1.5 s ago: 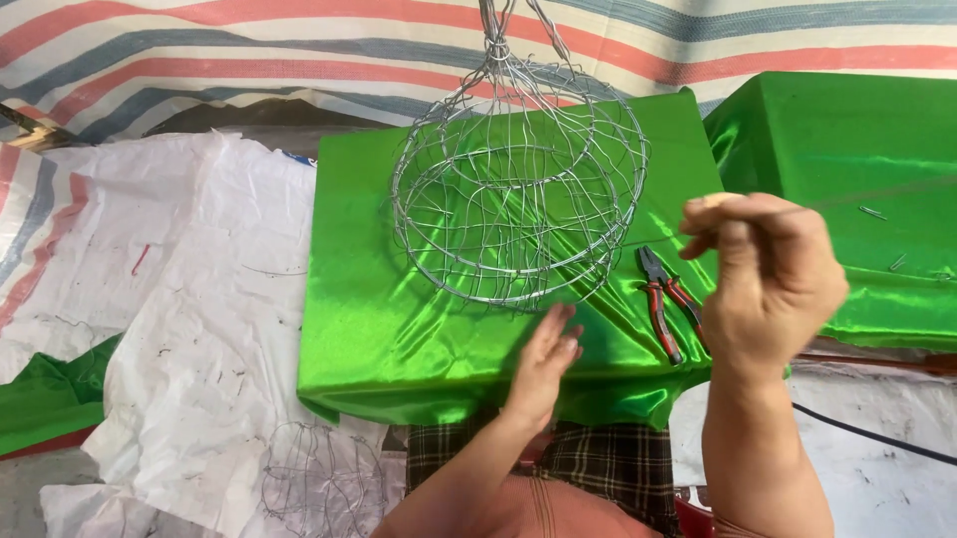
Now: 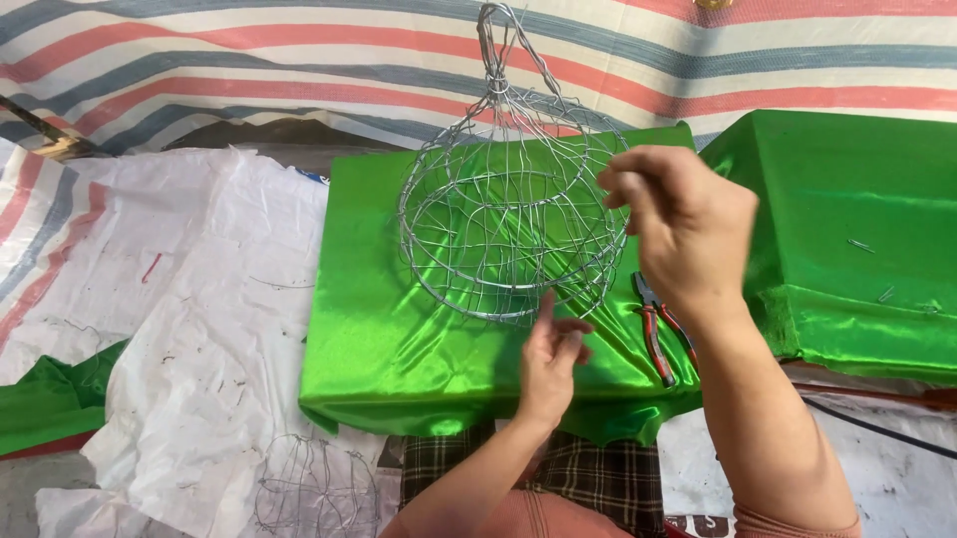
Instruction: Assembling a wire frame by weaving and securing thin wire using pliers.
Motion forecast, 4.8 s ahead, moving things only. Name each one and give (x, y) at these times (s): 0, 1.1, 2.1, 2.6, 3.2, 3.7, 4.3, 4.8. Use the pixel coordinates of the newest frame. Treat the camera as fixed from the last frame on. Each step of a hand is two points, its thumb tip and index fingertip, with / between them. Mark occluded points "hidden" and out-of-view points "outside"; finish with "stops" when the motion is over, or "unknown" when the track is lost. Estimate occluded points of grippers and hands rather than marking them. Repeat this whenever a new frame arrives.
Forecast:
thin wire strand: (613, 247) (575, 274) (571, 322) (574, 334) (585, 358) (585, 384) (562, 374) (554, 370)
left hand: (578, 332)/(548, 287) (581, 318)/(571, 283) (573, 336)/(584, 330) (570, 305)/(579, 291) (543, 292)/(577, 306) (547, 297)/(569, 321) (537, 296)/(569, 301) (542, 293)/(574, 300)
right hand: (625, 169)/(616, 169) (569, 237)/(567, 234) (562, 221)/(569, 196) (547, 227)/(546, 206) (531, 252)/(531, 242) (543, 305)/(535, 314) (587, 362)/(573, 362) (558, 423)/(555, 410)

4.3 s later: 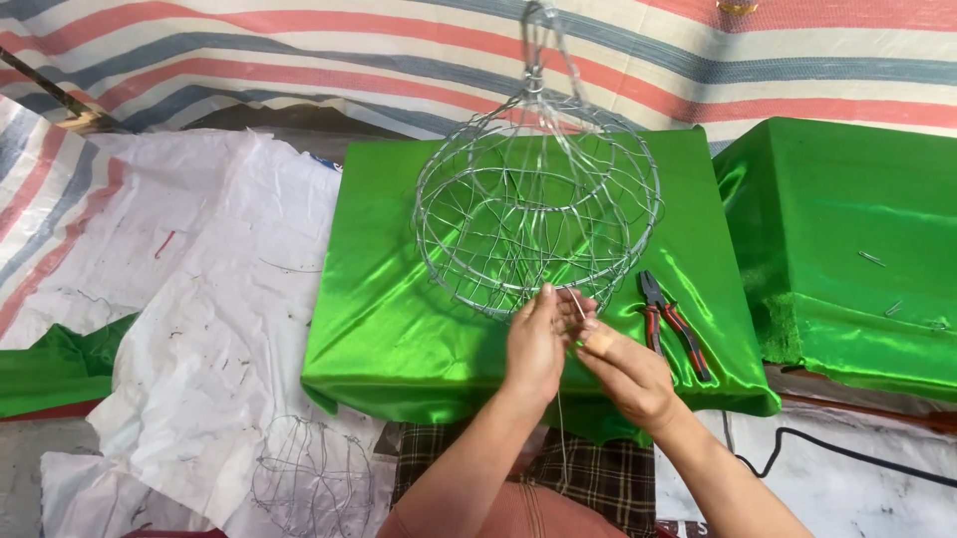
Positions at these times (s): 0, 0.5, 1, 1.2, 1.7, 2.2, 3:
thin wire strand: (562, 366) (554, 361) (579, 291) (571, 272) (554, 274) (548, 275) (547, 269)
left hand: (542, 288)/(574, 295) (547, 285)/(579, 294) (549, 296)/(578, 292) (560, 301)/(575, 294) (560, 302)/(561, 273) (556, 305)/(554, 273) (542, 306)/(546, 283)
right hand: (587, 355)/(574, 354) (555, 414)/(553, 400) (624, 248)/(601, 240) (591, 194)/(573, 197) (527, 240)/(532, 217) (533, 233)/(540, 222) (522, 225)/(531, 215)

